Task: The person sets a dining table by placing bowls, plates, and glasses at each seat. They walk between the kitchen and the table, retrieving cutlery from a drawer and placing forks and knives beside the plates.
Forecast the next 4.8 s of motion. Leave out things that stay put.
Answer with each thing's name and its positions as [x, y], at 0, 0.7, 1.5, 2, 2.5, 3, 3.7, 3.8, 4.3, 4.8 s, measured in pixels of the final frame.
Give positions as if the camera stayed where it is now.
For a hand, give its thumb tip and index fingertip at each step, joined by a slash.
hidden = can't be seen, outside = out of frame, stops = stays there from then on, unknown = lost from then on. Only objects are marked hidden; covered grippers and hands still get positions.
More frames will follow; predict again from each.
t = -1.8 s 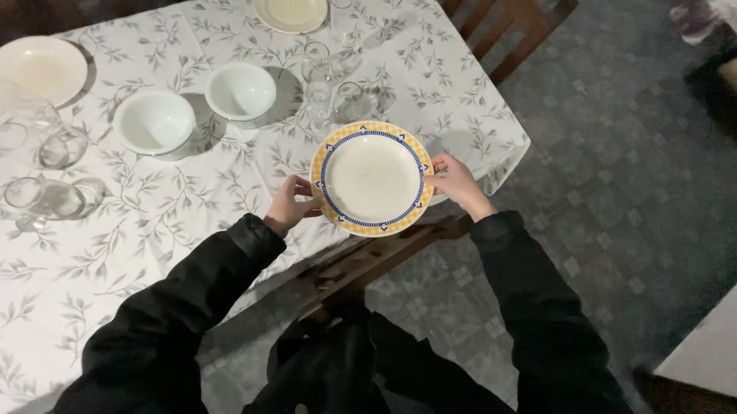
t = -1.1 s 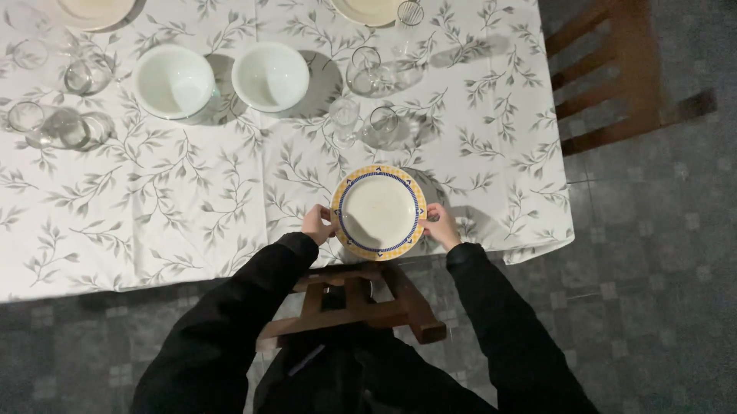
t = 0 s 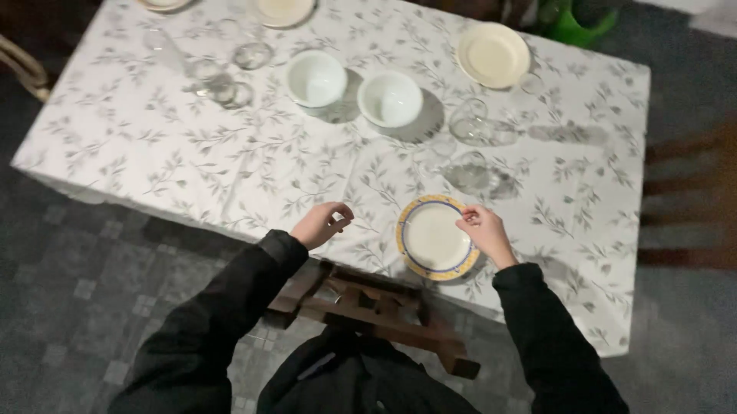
plate with yellow and blue rim: [165, 2] [165, 2] [165, 2] [165, 2] outside [73, 31] [178, 158] [187, 164] [194, 171] [171, 161]
left hand: [346, 222]/[349, 217] [48, 333]/[50, 328] outside [44, 52]/[49, 51] [53, 84]/[64, 86] [20, 7]/[44, 23] [150, 154]/[157, 145] [161, 161]/[166, 152] [170, 169]/[174, 159] [111, 155]/[116, 158]
right hand: [457, 224]/[462, 213] [163, 226]/[165, 220] [77, 75]/[85, 74] [148, 24]/[154, 28] [172, 16]/[177, 17] [105, 58]/[128, 64] [207, 175]/[224, 176] [216, 181]/[233, 182] [224, 188]/[239, 189] [182, 159]/[187, 153]

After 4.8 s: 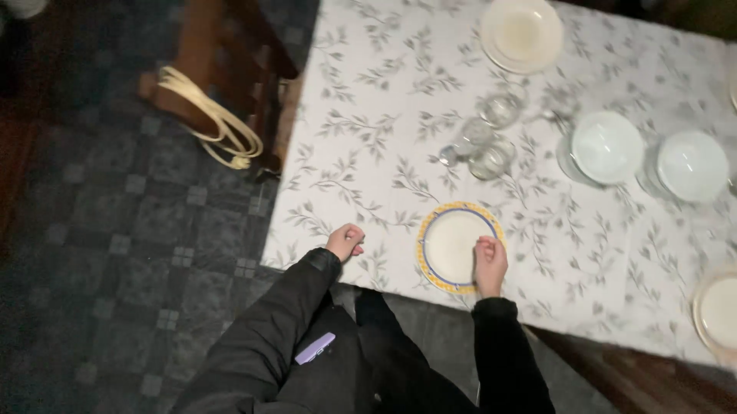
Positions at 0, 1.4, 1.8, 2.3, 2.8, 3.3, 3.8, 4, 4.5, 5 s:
wooden cabinet door: [1, 100] [1, 100] [1, 100] [1, 100] outside [1, 95] [6, 65] outside outside outside
left hand: [362, 235]/[361, 235] outside outside outside outside outside [1, 18]/[1, 18] outside outside outside
right hand: [477, 246]/[481, 239] [116, 96]/[117, 90] outside outside outside outside outside outside outside outside

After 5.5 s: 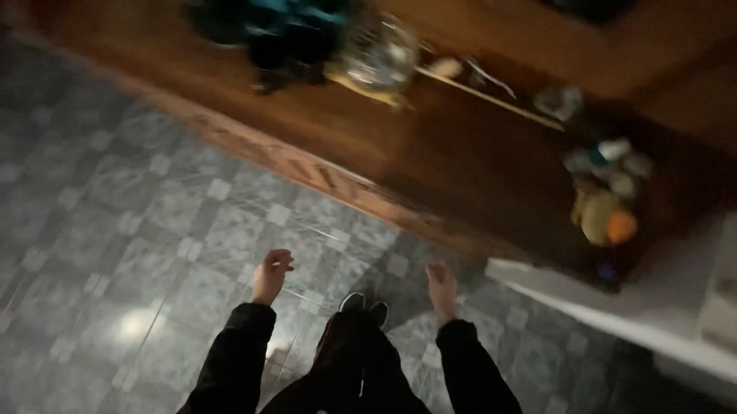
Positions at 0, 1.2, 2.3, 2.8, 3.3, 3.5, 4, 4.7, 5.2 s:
left hand: [289, 257]/[289, 255] outside outside unknown
right hand: [428, 268]/[429, 265] outside/[1, 305] unknown

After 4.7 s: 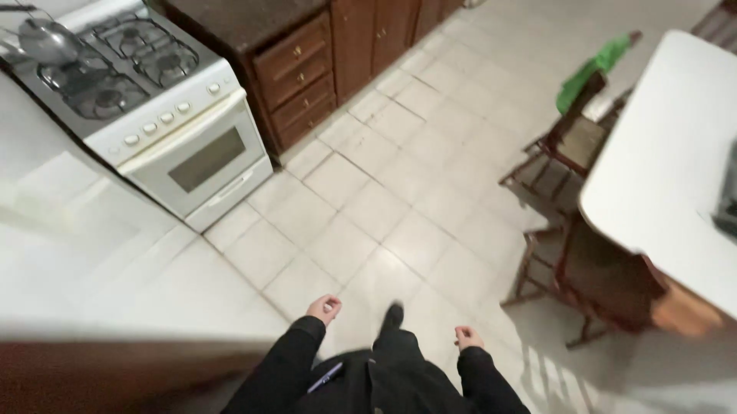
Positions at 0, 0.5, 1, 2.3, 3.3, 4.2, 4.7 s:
wooden cutlery drawer: [295, 53] [295, 53] [295, 53] [312, 48] [325, 39] [324, 29] [312, 22]
left hand: [341, 303]/[342, 302] [298, 168]/[294, 171] [286, 70]/[284, 77] [283, 69]/[289, 72] [318, 77]/[324, 87] [320, 76]/[325, 91] [330, 77]/[332, 86]
right hand: [457, 326]/[457, 327] [430, 150]/[432, 154] [360, 26]/[359, 30] [333, 38]/[335, 45] [360, 40]/[365, 48] [357, 28]/[367, 43] [332, 35]/[337, 41]

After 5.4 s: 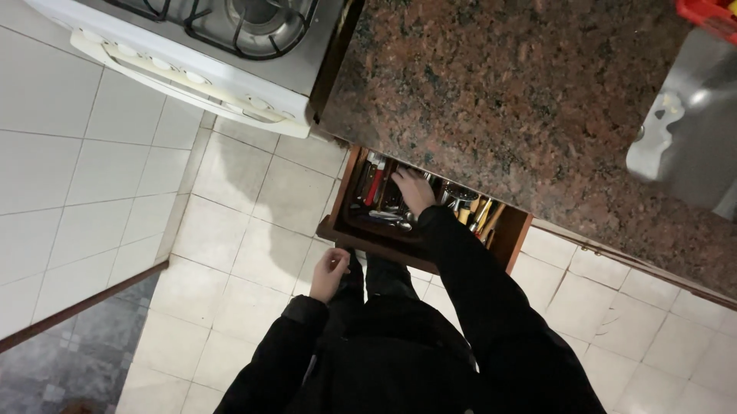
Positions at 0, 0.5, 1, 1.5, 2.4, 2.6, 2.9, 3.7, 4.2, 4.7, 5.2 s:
black-handled fork: hidden [382, 213] [330, 229] [309, 260] [240, 290] [186, 346] outside outside outside outside outside
black-handled knife: hidden hidden hidden hidden [319, 226] [248, 290] [94, 383] outside outside outside outside
left hand: [348, 257]/[348, 254] [367, 229]/[371, 224] [338, 232]/[344, 232] [316, 257]/[321, 249] [253, 288]/[252, 267] [202, 338]/[196, 311] outside outside outside outside outside
right hand: [402, 183]/[393, 177] [385, 241]/[370, 232] [362, 217]/[355, 209] [368, 181]/[360, 175] [331, 247]/[303, 244] [252, 307]/[233, 304] [115, 413]/outside outside outside outside outside

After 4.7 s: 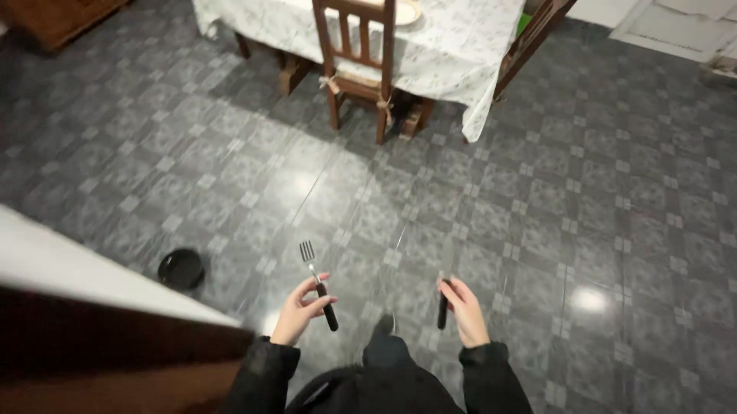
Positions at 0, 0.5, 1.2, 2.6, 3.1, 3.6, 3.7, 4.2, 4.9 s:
black-handled fork: [319, 285] [324, 102] outside [367, 1] [370, 21] [373, 4] [373, 4] [373, 4] hidden
black-handled knife: [444, 285] [445, 105] outside [425, 20] [425, 20] [425, 20] [425, 20] [425, 20] hidden
left hand: [327, 302]/[326, 277] [330, 117]/[327, 111] outside [368, 11]/[366, 7] [371, 30]/[370, 26] [371, 5]/[367, 6] outside outside [438, 177]/[449, 180]
right hand: [446, 287]/[440, 281] [443, 103]/[440, 105] outside [418, 25]/[424, 25] [420, 35]/[424, 35] [425, 29]/[428, 32] [430, 29]/[432, 31] [442, 64]/[446, 66] [363, 243]/[364, 245]

